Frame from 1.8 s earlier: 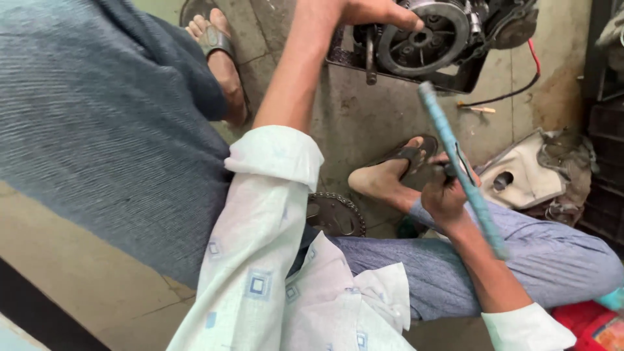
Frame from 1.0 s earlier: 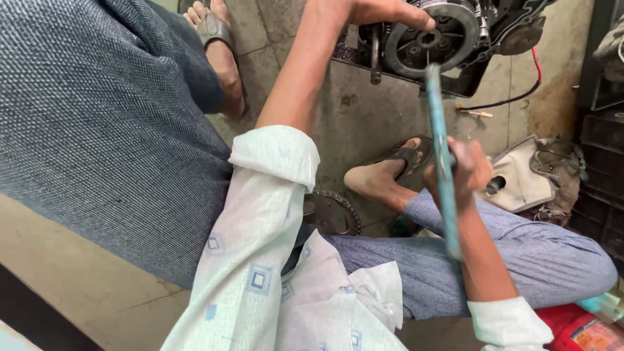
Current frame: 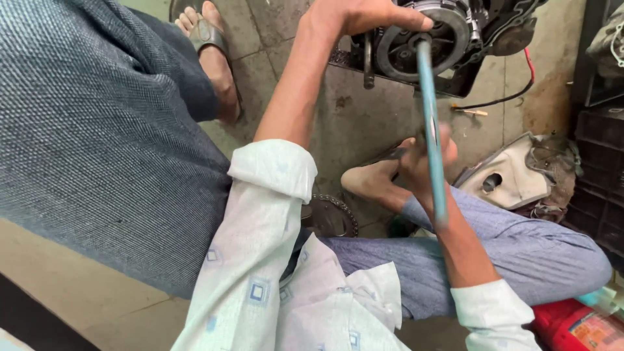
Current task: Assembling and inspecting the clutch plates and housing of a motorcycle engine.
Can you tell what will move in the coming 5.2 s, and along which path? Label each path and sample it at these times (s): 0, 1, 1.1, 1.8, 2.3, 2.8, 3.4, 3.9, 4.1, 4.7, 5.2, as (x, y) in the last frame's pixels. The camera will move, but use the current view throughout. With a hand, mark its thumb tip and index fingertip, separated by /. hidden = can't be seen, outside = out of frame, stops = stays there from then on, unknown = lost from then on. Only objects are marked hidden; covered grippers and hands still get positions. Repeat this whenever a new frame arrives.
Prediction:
blue T-handle socket wrench: (433, 135) (444, 117) (450, 120) (424, 99) (421, 106) (424, 98) (420, 121) (420, 115) (436, 122) (436, 94) (435, 116)
splined metal clutch hub: (422, 43) (424, 35) (424, 35) (425, 23) (405, 30) (401, 24) (417, 23) (421, 19) (408, 26) (408, 17) (415, 12)
left hand: (425, 27)/(381, 20) (426, 53)/outside (410, 73)/outside (420, 56)/outside (430, 45)/(379, 9) (425, 28)/(370, 2) (433, 35)/outside (399, 25)/outside (411, 26)/outside (422, 25)/outside (405, 18)/outside
right hand: (419, 126)/(425, 129) (424, 117)/(426, 119) (428, 117)/(428, 117) (402, 117)/(424, 108) (419, 107)/(424, 106) (423, 103)/(430, 98) (414, 105)/(419, 105) (415, 109)/(432, 100) (427, 103)/(430, 105) (430, 102)/(434, 95) (426, 99)/(426, 105)

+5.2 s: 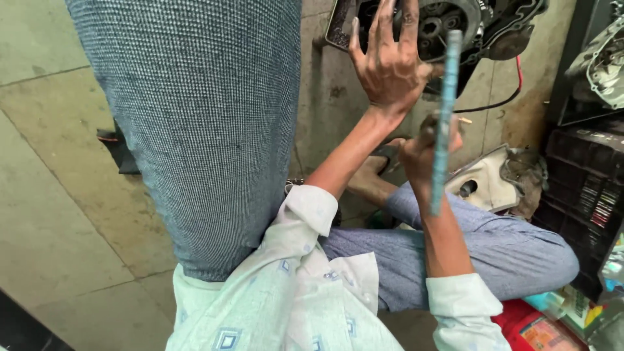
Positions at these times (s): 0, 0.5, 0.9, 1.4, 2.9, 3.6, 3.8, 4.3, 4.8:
blue T-handle socket wrench: (446, 122) (394, 190) (427, 196) (489, 207) stops
splined metal clutch hub: (435, 26) (465, 61) (491, 84) (502, 95) (496, 108) (472, 172) (453, 197) (426, 172) (435, 166)
round clutch pressure plate: hidden hidden hidden hidden hidden (591, 107) (591, 107) (497, 76) (499, 99)
stack of dark clutch plates: hidden (453, 53) (453, 53) (453, 53) (436, 60) (403, 128) (395, 139) (369, 118) (375, 101)
left hand: (420, 32)/outside (470, 82)/(444, 10) (475, 82)/(480, 37) (500, 95)/(509, 54) (494, 97)/(482, 70) (461, 152)/(453, 137) (455, 170)/(440, 157) (416, 146)/(392, 147) (421, 145)/(392, 146)
right hand: (429, 109)/(427, 115) (393, 186)/(397, 182) (360, 140)/(365, 132) (490, 136)/(490, 137) (509, 119)/(538, 111) (502, 179)/(536, 171) (519, 200)/(517, 184) (475, 89)/(487, 90) (475, 128)/(486, 124)

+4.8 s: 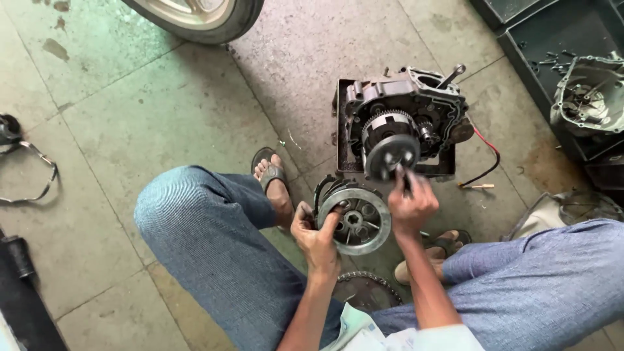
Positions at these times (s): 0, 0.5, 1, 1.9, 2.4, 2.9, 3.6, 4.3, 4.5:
splined metal clutch hub: (354, 220) (347, 223) (357, 228) (357, 229) (354, 254) (354, 231) (373, 257) (392, 258) (390, 256)
round clutch pressure plate: (392, 159) hidden hidden hidden hidden hidden (365, 226) stops
stack of dark clutch plates: (339, 189) (334, 190) (353, 194) (371, 228) (370, 249) (368, 224) (379, 244) (406, 253) (407, 250)
left hand: (337, 212)/(318, 220) (327, 210)/(311, 215) (339, 213)/(323, 217) (324, 209)/(364, 199) (326, 224)/(358, 211) (344, 225)/(340, 206) (338, 234)/(395, 202) (375, 216)/(414, 211) (372, 216)/(409, 204)
right hand: (402, 179)/(408, 173) (372, 230)/(374, 230) (406, 222)/(371, 195) (363, 256)/(380, 225) (345, 291)/(367, 250) (375, 254)/(378, 231) (361, 310)/(368, 263) (406, 288)/(369, 242) (406, 289)/(370, 242)

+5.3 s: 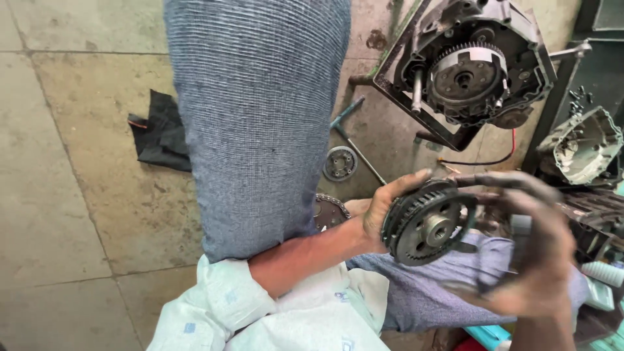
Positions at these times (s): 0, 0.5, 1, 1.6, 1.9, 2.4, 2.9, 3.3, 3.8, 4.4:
splined metal clutch hub: (427, 226) (404, 194) (390, 194) (406, 206) (412, 208) (432, 211) (454, 229) (444, 236) (413, 216) (377, 179)
stack of dark clutch plates: (414, 216) (472, 204) (437, 200) (484, 223) (494, 226) (528, 235) (580, 257) (563, 261) (528, 246) (412, 191)
left hand: (419, 171)/(461, 188) (397, 160)/(424, 149) (432, 187)/(407, 151) (431, 230)/(440, 170) (431, 226)/(442, 170) (438, 234)/(442, 177) (462, 219)/(471, 186) (458, 209)/(465, 187) (425, 181)/(429, 167) (392, 154)/(382, 125)
right hand: (434, 276)/(481, 196) (426, 249)/(464, 171) (388, 226)/(374, 195) (389, 249)/(413, 178) (396, 246)/(419, 173) (415, 250)/(449, 178) (418, 262)/(489, 191) (414, 267)/(472, 194) (421, 259)/(467, 190) (374, 206)/(404, 168)

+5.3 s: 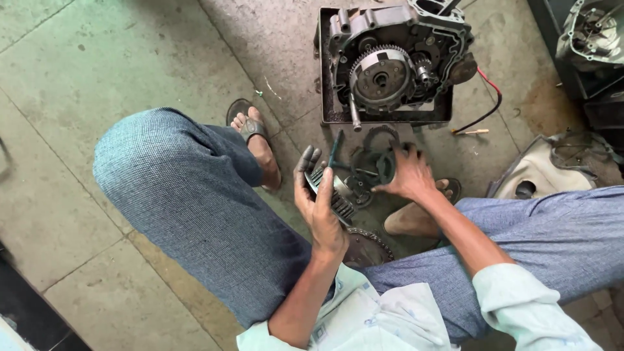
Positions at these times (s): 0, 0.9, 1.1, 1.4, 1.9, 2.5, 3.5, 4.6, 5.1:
splined metal clutch hub: (331, 195) (338, 194) (335, 190) (332, 184) (351, 192) (339, 198) (337, 195) (367, 221) (368, 224)
stack of dark clutch plates: (375, 164) (376, 143) (364, 162) stops
tabbed clutch friction ring: hidden hidden hidden hidden hidden hidden (397, 177) (439, 233) (439, 236)
toothed steel clutch ring: hidden hidden hidden hidden hidden hidden (394, 174) (370, 221) (371, 224)
left hand: (326, 171)/(312, 149) (286, 190)/(312, 130) (289, 195)/(317, 162) (299, 192)/(316, 153) (314, 186)/(330, 151) (292, 199)/(320, 172) (285, 200)/(320, 164) (315, 221)/(356, 146) (322, 226)/(361, 146)
right hand: (376, 191)/(395, 138) (379, 185)/(389, 145) (384, 144)/(390, 133) (390, 129)/(391, 112) (373, 137)/(384, 130) (390, 162)/(393, 154) (416, 173)/(423, 170) (432, 213)/(428, 206) (436, 218)/(430, 212)

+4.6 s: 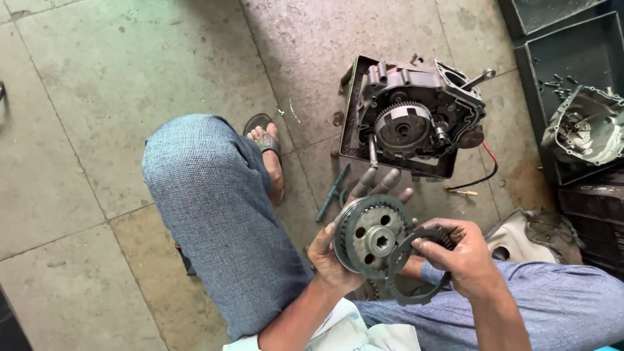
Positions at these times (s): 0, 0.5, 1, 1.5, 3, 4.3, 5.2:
splined metal clutch hub: (374, 237) (376, 239) (375, 241) (373, 236) (347, 213) (387, 232) (382, 231)
tabbed clutch friction ring: (422, 265) (422, 268) (428, 268) (424, 264) (345, 212) (376, 229) (372, 232)
toothed steel clutch ring: (377, 237) (379, 240) (379, 241) (394, 230) hidden (405, 232) (391, 233)
left hand: (332, 227)/(374, 170) (339, 232)/(379, 171) (342, 238)/(379, 171) (338, 233)/(378, 169) (297, 215)/(329, 196) (355, 197)/(400, 164) (352, 206)/(401, 166)
right hand: (419, 246)/(416, 239) (422, 251)/(417, 245) (423, 250)/(419, 243) (435, 249)/(436, 230) (372, 198)/(371, 202) (403, 272)/(384, 206) (405, 268)/(366, 226)

